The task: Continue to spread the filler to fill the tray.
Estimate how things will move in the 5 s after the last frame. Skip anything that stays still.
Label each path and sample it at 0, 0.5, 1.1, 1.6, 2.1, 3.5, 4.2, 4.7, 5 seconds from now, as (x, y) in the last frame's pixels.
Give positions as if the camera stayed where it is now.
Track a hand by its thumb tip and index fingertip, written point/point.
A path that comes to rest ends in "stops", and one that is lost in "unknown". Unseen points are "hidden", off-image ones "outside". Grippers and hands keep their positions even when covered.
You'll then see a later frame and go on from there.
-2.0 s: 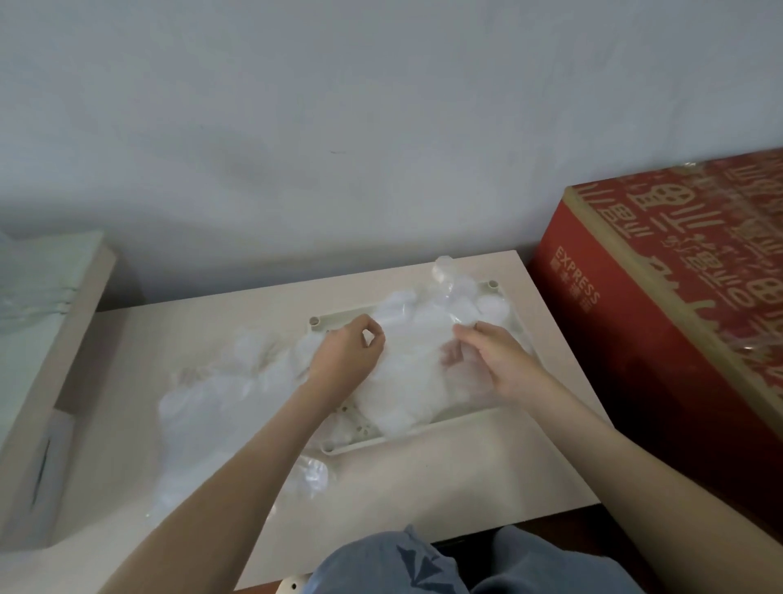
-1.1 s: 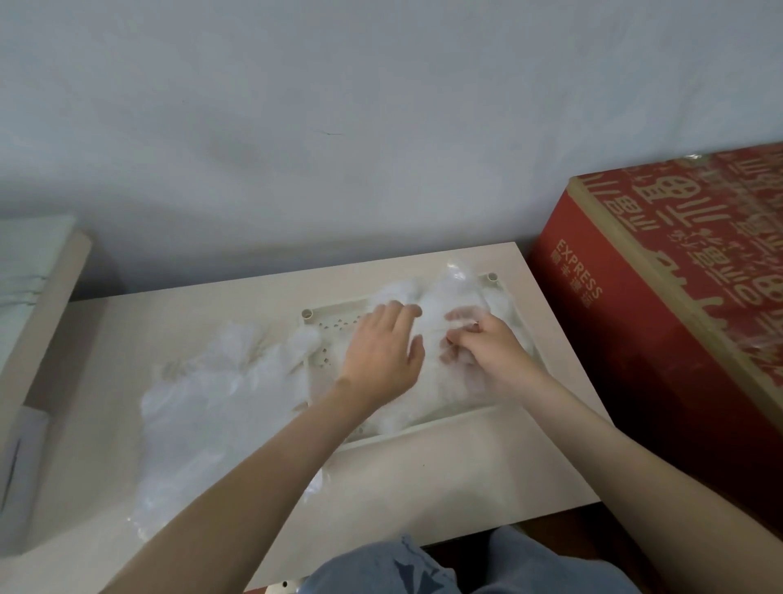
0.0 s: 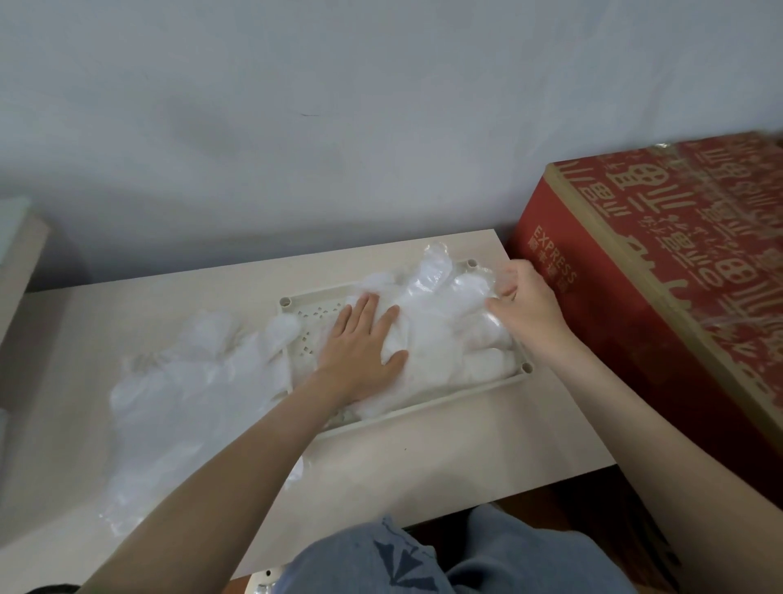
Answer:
clear disposable plastic glove: (431, 322) (427, 327) (434, 330) (435, 333) (416, 333) (418, 344) (418, 344) hidden hidden
clear disposable plastic glove: hidden hidden hidden hidden hidden (217, 405) (282, 372) (391, 371) (409, 365)
left hand: (402, 349)/(393, 300) (408, 352)/(392, 300) (409, 352)/(393, 302) (409, 354)/(393, 300) (409, 355)/(393, 300) (208, 424)/(196, 402) (276, 358)/(273, 361) (351, 330)/(361, 330) (344, 319)/(368, 300)
right hand: (489, 300)/(499, 272) (439, 357)/(449, 357) (480, 337)/(482, 343) (475, 315)/(457, 308) (421, 339)/(438, 298) (297, 403)/(301, 397) (284, 379)/(278, 374) (413, 354)/(405, 339) (431, 351)/(425, 337)

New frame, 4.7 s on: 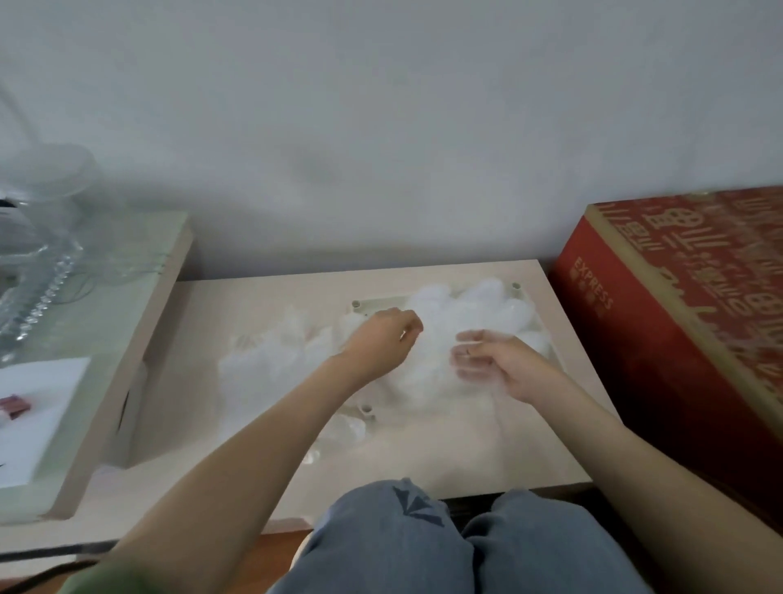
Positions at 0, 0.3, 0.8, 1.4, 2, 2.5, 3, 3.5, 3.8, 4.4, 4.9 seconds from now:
clear disposable plastic glove: (443, 365) (457, 366) (460, 351) (461, 344) (469, 339) (460, 345) (445, 356) (441, 352) (444, 353) (454, 364) (450, 357)
left hand: (414, 326)/(420, 329) (404, 322)/(425, 309) (426, 296)/(436, 256) (414, 303)/(415, 280) (432, 308)/(436, 263) (438, 309)/(452, 269) (372, 315)/(386, 292) (398, 323)/(388, 322) (394, 310)/(394, 317) (417, 328)/(410, 323) (394, 323)/(390, 326)
right hand: (462, 353)/(456, 340) (477, 354)/(473, 343) (483, 331)/(465, 319) (487, 321)/(483, 326) (503, 305)/(502, 308) (469, 302)/(456, 272) (432, 333)/(415, 305) (440, 328)/(437, 327) (447, 325)/(450, 321) (448, 330)/(430, 312) (461, 324)/(445, 298)

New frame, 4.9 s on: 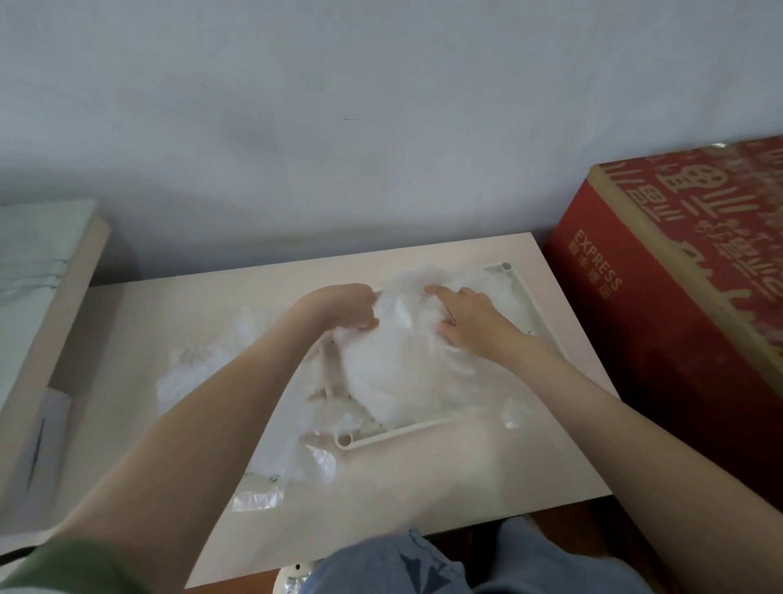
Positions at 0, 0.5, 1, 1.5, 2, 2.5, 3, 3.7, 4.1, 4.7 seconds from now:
clear disposable plastic glove: (434, 358) (430, 350) (424, 347) (417, 344) (428, 343) (434, 341) (441, 346) (448, 343) (445, 341) (448, 335)
left hand: (366, 322)/(362, 326) (430, 314)/(409, 293) (401, 304)/(390, 319) (361, 317)/(350, 334) (389, 325)/(369, 300) (398, 329)/(382, 289) (386, 319)/(400, 310) (420, 336)/(405, 310) (432, 344)/(408, 295) (431, 343)/(405, 294)
right hand: (445, 318)/(426, 287) (426, 311)/(434, 310) (422, 304)/(431, 295) (419, 311)/(426, 310) (442, 311)/(438, 302) (408, 305)/(415, 304) (423, 324)/(432, 305) (459, 304)/(456, 310) (450, 316)/(453, 297) (472, 280)/(488, 275)

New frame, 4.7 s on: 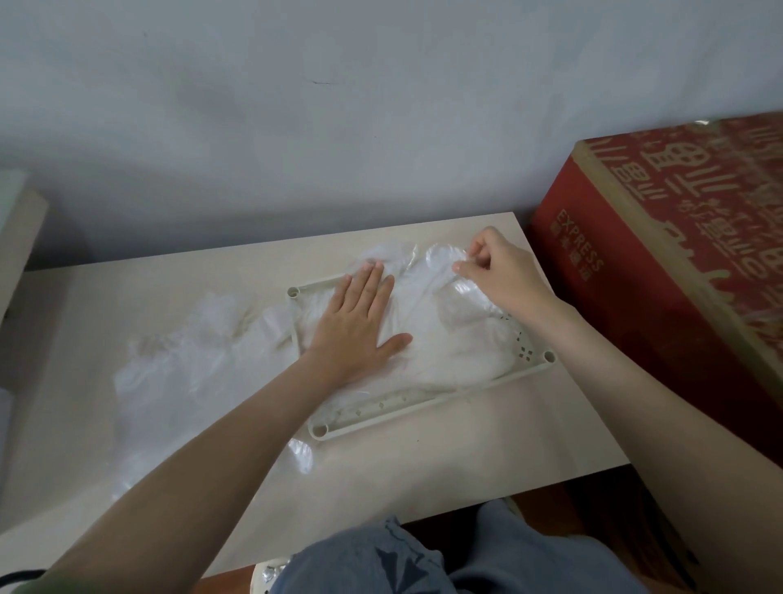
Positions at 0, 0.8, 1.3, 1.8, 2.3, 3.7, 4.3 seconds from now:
clear disposable plastic glove: (428, 318) (428, 321) (431, 323) (420, 324) (389, 332) hidden hidden
clear disposable plastic glove: hidden hidden hidden hidden hidden (363, 287) (401, 314)
left hand: (411, 328)/(384, 276) (409, 336)/(392, 278) (412, 336)/(394, 277) (409, 336)/(389, 279) (331, 308)/(334, 293) (356, 337)/(348, 330) (352, 298)/(353, 313)
right hand: (453, 262)/(470, 256) (458, 329)/(447, 333) (457, 310)/(466, 326) (436, 348)/(445, 300) (427, 324)/(430, 281) (374, 272)/(352, 256) (439, 286)/(431, 270)

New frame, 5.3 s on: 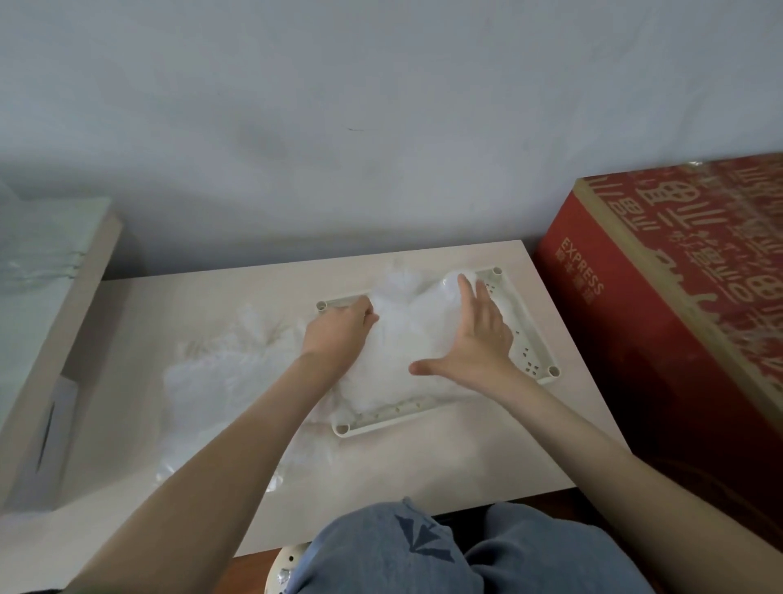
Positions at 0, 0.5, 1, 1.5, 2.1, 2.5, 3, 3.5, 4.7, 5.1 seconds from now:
clear disposable plastic glove: (414, 333) (408, 337) (422, 335) (441, 337) (433, 329) (437, 333) (434, 334) (429, 337) (419, 337) hidden
clear disposable plastic glove: hidden hidden hidden hidden hidden hidden hidden hidden (260, 385) (330, 316)
left hand: (372, 307)/(362, 309) (374, 312)/(364, 309) (398, 322)/(394, 300) (415, 356)/(403, 317) (423, 365)/(403, 315) (422, 365)/(402, 314) (423, 364)/(401, 314) (422, 367)/(399, 316) (232, 371)/(230, 377) (328, 335)/(324, 336)
right hand: (410, 366)/(461, 274) (465, 350)/(427, 344) (450, 349)/(452, 348) (483, 357)/(487, 361) (413, 346)/(412, 309) (482, 321)/(472, 312) (477, 316)/(459, 288) (448, 346)/(461, 309) (321, 360)/(331, 370) (329, 293)/(294, 314)

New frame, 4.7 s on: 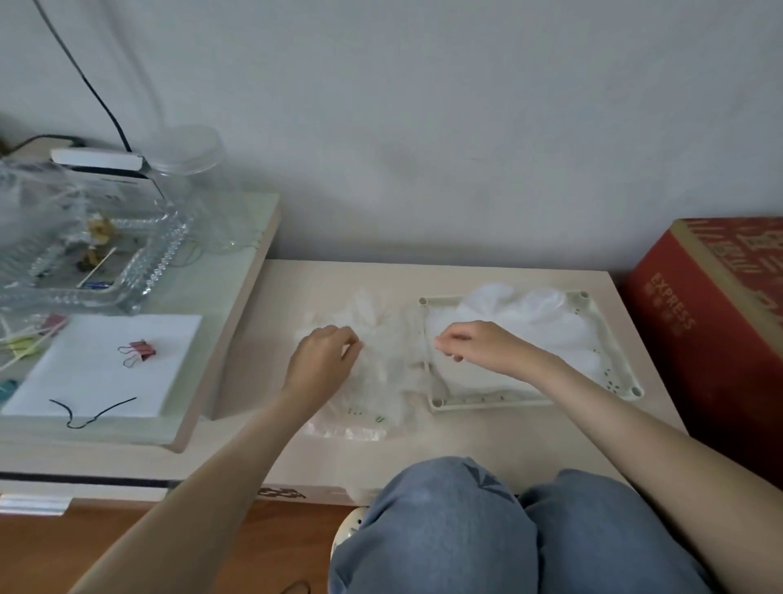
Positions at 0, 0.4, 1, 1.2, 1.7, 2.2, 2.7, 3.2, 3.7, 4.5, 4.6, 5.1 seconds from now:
clear disposable plastic glove: (373, 355) (456, 300) (523, 331) (525, 338) (530, 342) (524, 339) (518, 331) (517, 334) (522, 336) stops
left hand: (355, 339)/(350, 345) (452, 315)/(443, 318) (497, 301)/(471, 271) (506, 305)/(505, 310) (494, 284)/(494, 308) (495, 329)/(503, 309) (489, 290)/(491, 323) (476, 298)/(471, 316) (476, 296)/(471, 315) (480, 296)/(468, 317) (482, 296)/(470, 316) (483, 294)/(473, 313)
right hand: (433, 339)/(436, 351) (472, 276)/(422, 296) (540, 321)/(521, 310) (551, 328)/(533, 314) (553, 324)/(563, 306) (556, 339)/(565, 311) (550, 336)/(540, 327) (556, 317)/(543, 318) (570, 300)/(598, 293) (575, 324)/(582, 353) (562, 325)/(567, 354) (562, 352)/(584, 371)

